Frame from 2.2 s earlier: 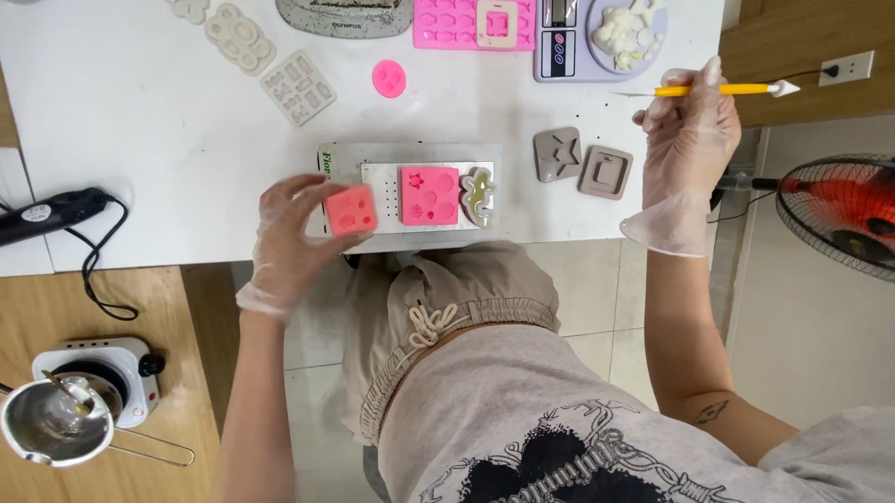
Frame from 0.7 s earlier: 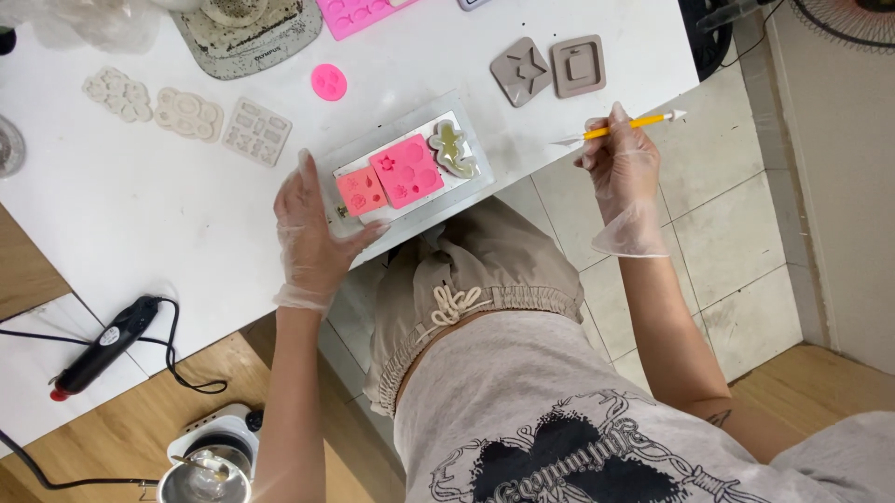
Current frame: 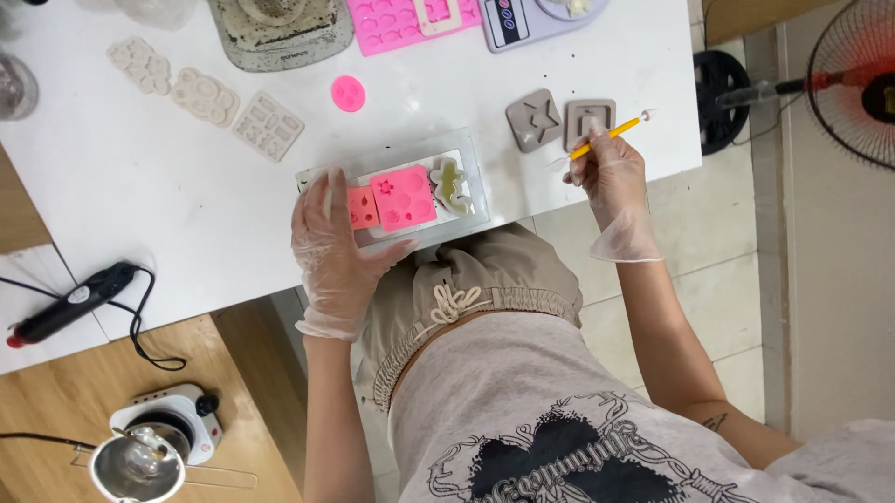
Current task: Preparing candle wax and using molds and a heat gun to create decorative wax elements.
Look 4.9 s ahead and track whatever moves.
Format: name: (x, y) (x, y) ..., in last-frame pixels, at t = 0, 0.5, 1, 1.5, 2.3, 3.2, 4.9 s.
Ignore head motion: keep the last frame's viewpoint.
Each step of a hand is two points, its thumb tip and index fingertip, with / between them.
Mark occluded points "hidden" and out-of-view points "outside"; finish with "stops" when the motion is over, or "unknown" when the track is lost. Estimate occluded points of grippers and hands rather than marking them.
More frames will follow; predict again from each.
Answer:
yellow-handled sculpting tool: (601, 140) (471, 112) (118, 395) outside (334, 186) outside outside
black heat gun with red nozzle: (73, 303) (73, 303) (73, 303) (73, 303) (73, 303) (73, 303) (34, 232)
left hand: (419, 247)/(340, 168) (377, 298)/(243, 277) (325, 351)/(183, 371) (263, 393)/(113, 403) (250, 359)/(76, 297) (334, 288)/(241, 257) (218, 483)/(231, 467)
right hand: (599, 121)/(582, 147) (480, 76)/(488, 113) (254, 227)/(291, 260) (83, 305)/(118, 339) (148, 315)/(172, 286) outside (8, 156)/(56, 137)

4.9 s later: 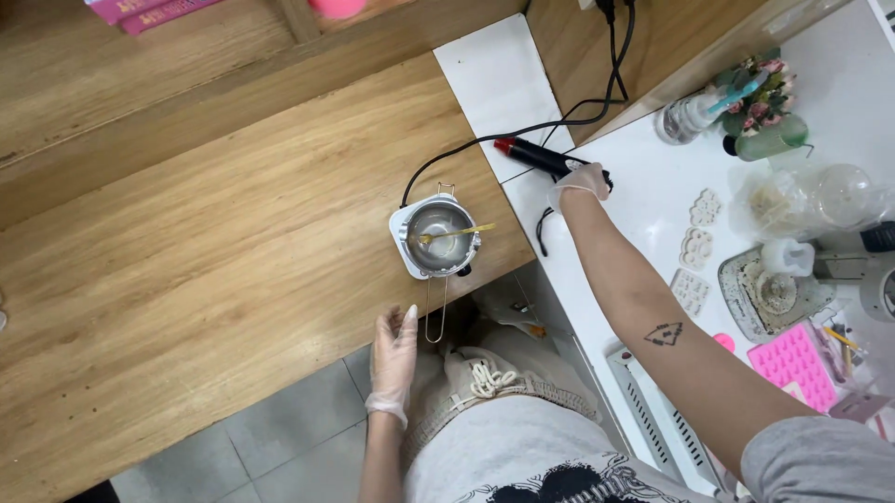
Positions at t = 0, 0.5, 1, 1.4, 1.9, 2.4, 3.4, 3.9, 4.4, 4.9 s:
black heat gun with red nozzle: (551, 161) (668, 215) (686, 288) (626, 302) (563, 301) (552, 283) (561, 277) stops
steel melting pot with wire handle: (439, 236) (439, 236) (439, 236) (439, 236) (419, 254) (428, 251) (440, 242) stops
left hand: (415, 307)/(400, 305) (516, 337)/(477, 296) (667, 305)/(634, 248) (608, 306)/(577, 277) (407, 329)/(403, 324) (462, 318)/(471, 331) (478, 306)/(483, 318) stops
right hand: (605, 162)/(602, 177) (788, 204)/(742, 191) (753, 315)/(758, 223) (605, 327)/(602, 252) (590, 283)/(587, 283) (573, 268)/(576, 272) (586, 261)/(587, 269) stops

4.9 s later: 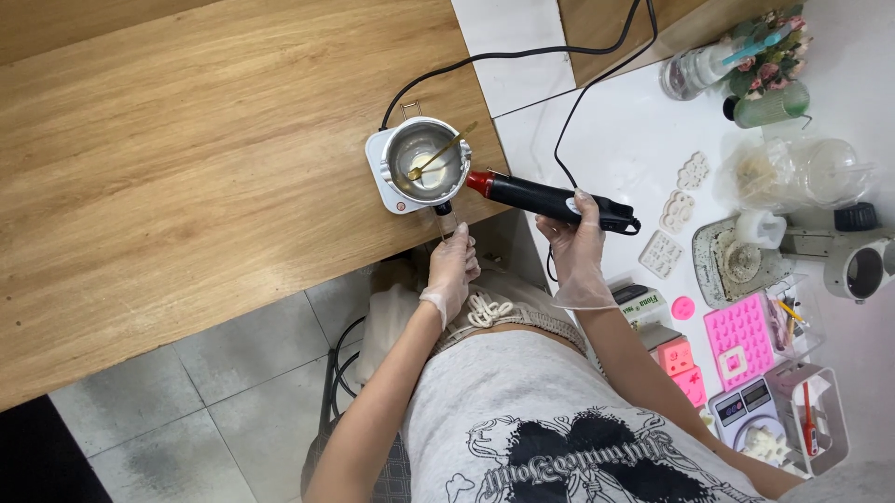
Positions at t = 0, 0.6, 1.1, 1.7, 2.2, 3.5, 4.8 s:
black heat gun with red nozzle: (551, 203) (549, 204) (546, 206) (546, 207) (544, 209) (509, 136) (494, 131)
right hand: (579, 196)/(577, 200) (576, 196)/(575, 200) (573, 198)/(573, 200) (572, 199)/(570, 202) (567, 198)/(567, 203) (499, 114)/(515, 115) (463, 122)/(491, 117)

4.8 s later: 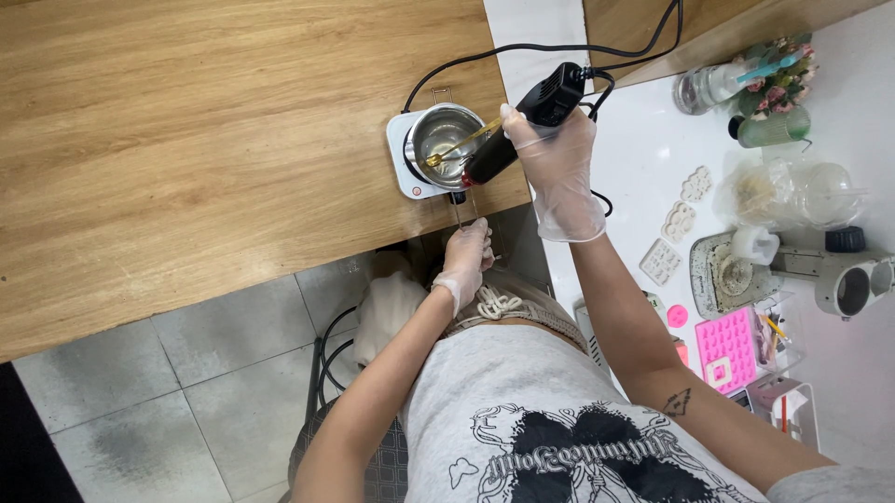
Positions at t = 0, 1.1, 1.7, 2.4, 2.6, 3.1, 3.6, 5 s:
black heat gun with red nozzle: (524, 126) (506, 121) (500, 137) (519, 203) (525, 212) (516, 226) (599, 179) (561, 170)
left hand: (481, 218)/(486, 231) (480, 220)/(485, 231) (483, 220)/(486, 232) (481, 220)/(484, 232) (482, 222)/(485, 231) (485, 227)/(483, 232) (469, 217)/(475, 237) (466, 215)/(470, 239)
right hand: (496, 113)/(522, 113) (486, 106)/(502, 111) (474, 130)/(499, 137) (498, 197)/(512, 185) (508, 209)/(521, 195) (501, 224)/(517, 204) (622, 164)/(611, 168) (598, 158)/(585, 176)

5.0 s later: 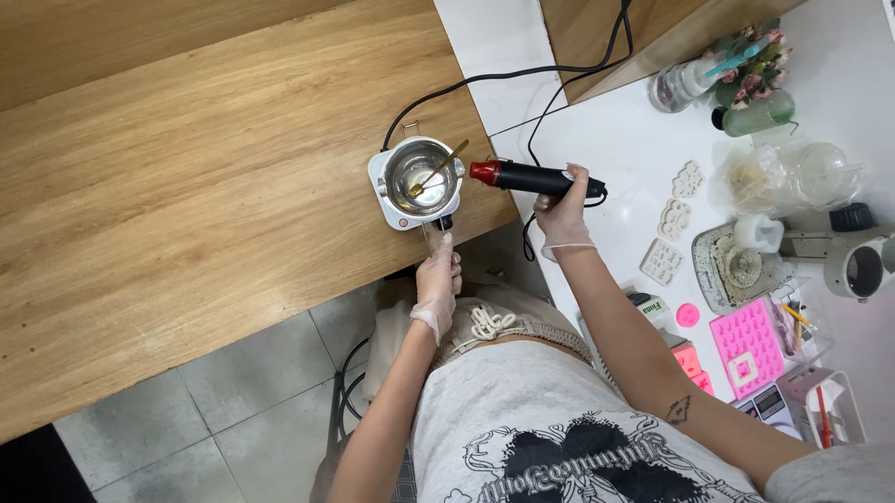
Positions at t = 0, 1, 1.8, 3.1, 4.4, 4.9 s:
black heat gun with red nozzle: (537, 179) (534, 180) (535, 180) (557, 151) stops
right hand: (571, 163)/(562, 181) (567, 165)/(557, 182) (568, 161)/(560, 180) (586, 124)/(585, 129) (579, 123)/(577, 135) (577, 124)/(575, 132)

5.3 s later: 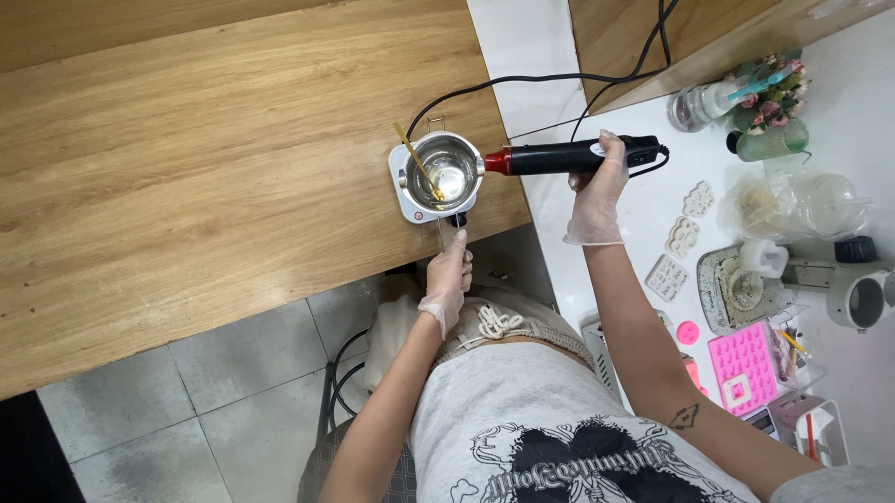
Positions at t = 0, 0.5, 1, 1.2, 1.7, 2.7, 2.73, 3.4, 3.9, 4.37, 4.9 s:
black heat gun with red nozzle: (573, 156) (577, 161) (577, 162) (575, 162) (565, 149) (551, 160) (554, 158) (515, 136) (484, 137) (485, 133) (499, 125)
small gold stirring fork: (418, 162) (418, 162) (418, 162) (418, 162) (418, 162) (447, 160) (447, 166) (434, 191) (430, 193) (429, 190) (431, 186)
left hand: (461, 231)/(467, 257) (456, 234)/(459, 256) (450, 234)/(444, 248) (435, 238)/(442, 253) (416, 235)/(426, 248) (439, 136)/(439, 129) (440, 141)/(440, 138) (436, 226)/(439, 225) (434, 221)/(441, 223) (435, 222)/(442, 220) (435, 215)/(446, 200)
right hand: (604, 128)/(600, 135) (606, 137)/(603, 146) (606, 141)/(602, 146) (605, 140)/(600, 145) (582, 132)/(580, 141) (541, 149)/(558, 143) (545, 145)/(560, 140) (503, 114)/(520, 118) (458, 129)/(479, 123) (463, 124)/(481, 122) (483, 114)/(498, 116)

